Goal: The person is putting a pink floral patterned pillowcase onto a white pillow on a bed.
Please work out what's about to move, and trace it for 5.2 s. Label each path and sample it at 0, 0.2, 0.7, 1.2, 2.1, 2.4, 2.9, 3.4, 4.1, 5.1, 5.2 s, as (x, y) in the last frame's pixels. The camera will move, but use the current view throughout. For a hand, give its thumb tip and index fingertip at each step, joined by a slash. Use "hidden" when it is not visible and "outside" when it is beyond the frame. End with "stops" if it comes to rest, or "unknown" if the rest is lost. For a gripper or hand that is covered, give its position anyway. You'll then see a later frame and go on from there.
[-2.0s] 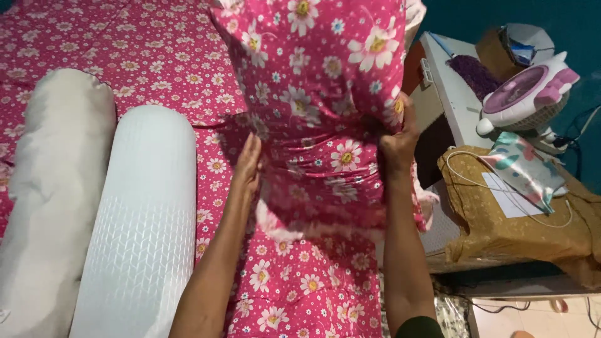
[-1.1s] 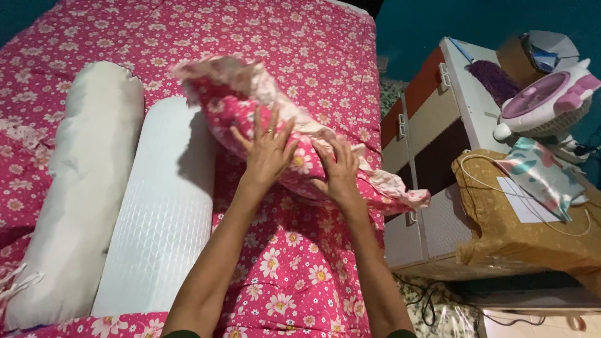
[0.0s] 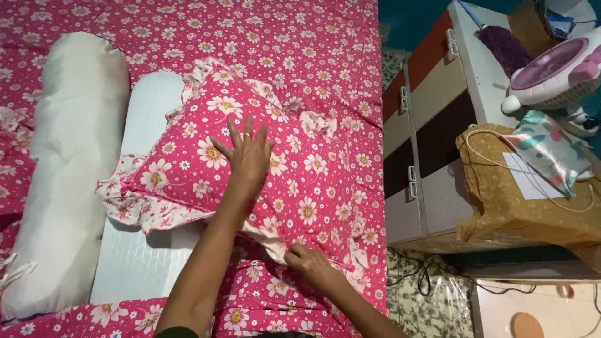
pillow in pink floral ruffled pillowcase: (252, 167) (251, 168) (251, 172) (247, 174) (277, 146) (279, 148) (277, 158) (271, 155) (274, 160) (275, 161) (283, 165)
left hand: (273, 142)/(264, 127) (266, 125)/(258, 108) (218, 106)/(198, 107) (174, 117)/(175, 120) (177, 107)/(176, 102) (187, 71)/(172, 56) (139, 83)/(146, 78) (98, 109)/(112, 96) (120, 112)/(133, 95) (153, 107)/(181, 111) (171, 110)/(187, 104)
right hand: (285, 266)/(285, 260) (284, 272)/(280, 266) (279, 275)/(284, 267) (358, 187)/(361, 186) (396, 160)/(381, 150) (400, 161)/(388, 153) (416, 130)/(442, 116) (426, 123)/(424, 119) (317, 126)/(314, 121) (281, 131)/(273, 118) (265, 124)/(258, 120)

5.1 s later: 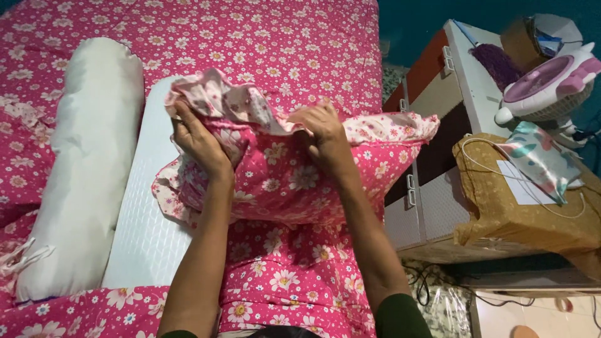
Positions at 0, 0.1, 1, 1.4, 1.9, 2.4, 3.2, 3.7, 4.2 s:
pillow in pink floral ruffled pillowcase: (286, 160) (294, 164) (285, 157) (293, 155) (299, 161) (291, 150) (270, 137) (271, 140) (273, 143)
left hand: (177, 106)/(201, 111) (192, 109)/(207, 105) (182, 71)/(180, 70) (232, 121)/(228, 121) (253, 129)/(237, 150) (200, 112)/(211, 117) (210, 143)/(192, 128) (209, 155)/(188, 145) (181, 166)/(178, 162)
right hand: (293, 131)/(287, 118) (279, 124)/(273, 120) (301, 121)/(293, 114) (311, 119)/(302, 113) (284, 117)/(280, 100) (354, 123)/(356, 113) (324, 160)/(333, 146) (314, 181)/(327, 161) (324, 200)/(314, 193)

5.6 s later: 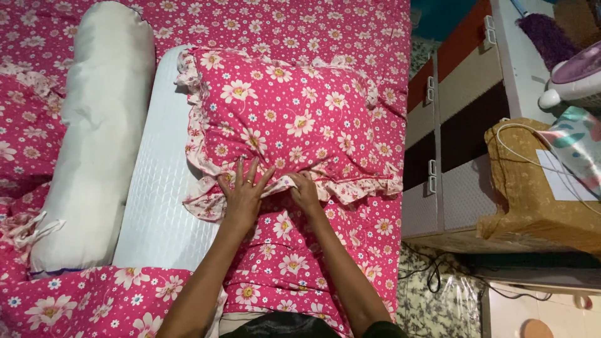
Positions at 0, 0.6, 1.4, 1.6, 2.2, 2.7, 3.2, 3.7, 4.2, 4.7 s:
pillow in pink floral ruffled pillowcase: (284, 126) (278, 122) (279, 132) (278, 134) (277, 139) (278, 141) (273, 141) (268, 137) (270, 135) (274, 135)
left hand: (254, 196)/(273, 167) (252, 199)/(257, 200) (260, 191)/(262, 188) (277, 143)/(263, 127) (268, 137)/(260, 124) (272, 149)/(266, 131) (259, 120)/(241, 97) (234, 125)/(215, 104) (230, 138)/(207, 119) (234, 150)/(200, 132)
right hand: (292, 185)/(285, 172) (275, 191)/(268, 190) (307, 137)/(318, 118) (305, 145)/(314, 126) (320, 126)/(324, 114) (284, 101)/(288, 87) (277, 122)/(283, 102) (258, 151)/(265, 125) (268, 181)/(271, 157) (297, 163)/(303, 141)

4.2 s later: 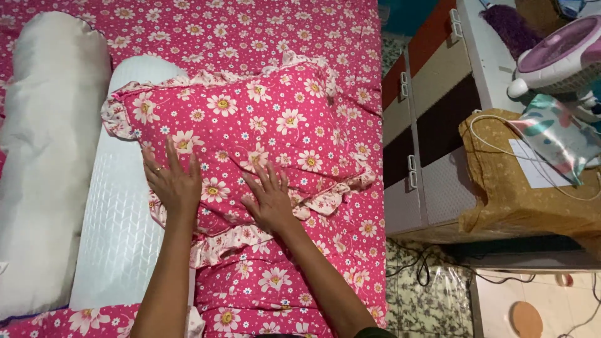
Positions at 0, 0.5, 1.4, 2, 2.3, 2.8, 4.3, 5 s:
pillow in pink floral ruffled pillowcase: (239, 148) (244, 149) (248, 156) (248, 152) (246, 155) (248, 156) (248, 161) (259, 164)
left hand: (195, 155)/(168, 137) (201, 168)/(161, 152) (213, 181)/(180, 159) (219, 179)/(178, 151) (247, 136)/(225, 106) (261, 174)/(252, 149) (194, 155)/(173, 137) (203, 165)/(168, 152)
right hand: (241, 198)/(243, 172) (271, 176)/(277, 152) (241, 216)/(234, 193) (268, 199)/(264, 190) (311, 146)/(320, 133) (301, 157)/(316, 142) (278, 156)/(296, 139) (301, 152)/(315, 137)

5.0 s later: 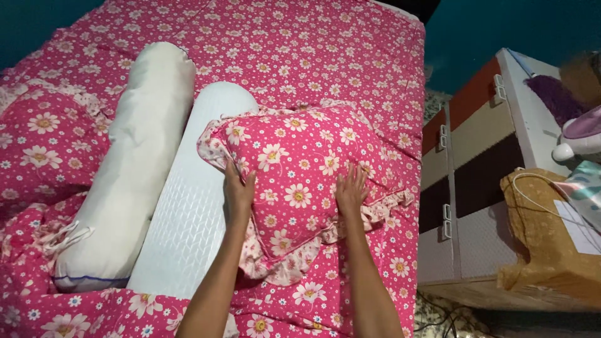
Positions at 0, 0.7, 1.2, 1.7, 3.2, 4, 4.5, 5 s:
left hand: (255, 171)/(228, 156) (261, 186)/(225, 173) (275, 153)/(259, 129) (270, 165)/(263, 163) (329, 168)/(326, 160) (328, 171)/(327, 161) (329, 174)/(322, 172) (331, 187)/(326, 181)
right hand: (339, 174)/(353, 162) (321, 167)/(325, 153) (305, 182)/(311, 165) (330, 190)/(346, 179) (376, 177)/(375, 178) (367, 170)/(365, 172) (367, 180)/(366, 182) (371, 183)/(368, 182)

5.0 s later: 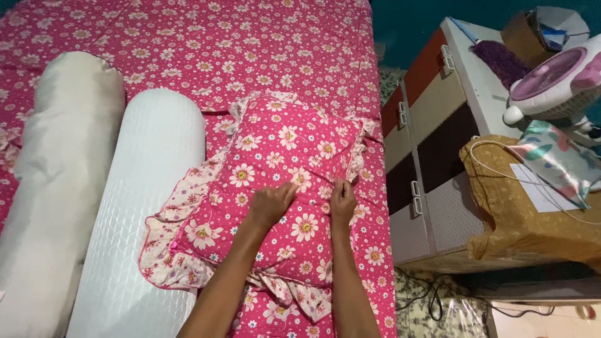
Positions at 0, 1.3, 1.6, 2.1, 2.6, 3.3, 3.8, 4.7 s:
left hand: (296, 191)/(292, 185) (286, 168)/(281, 146) (287, 166)/(282, 144) (281, 168)/(282, 164) (281, 178)/(280, 174) (290, 175)/(282, 173) (320, 197)/(297, 164) (315, 191)/(297, 162)
right hand: (338, 180)/(336, 179) (309, 157)/(315, 152) (310, 163)/(308, 164) (315, 174)/(313, 175) (307, 180)/(309, 180) (337, 183)/(336, 181) (349, 198)/(346, 199) (346, 198)/(349, 190)

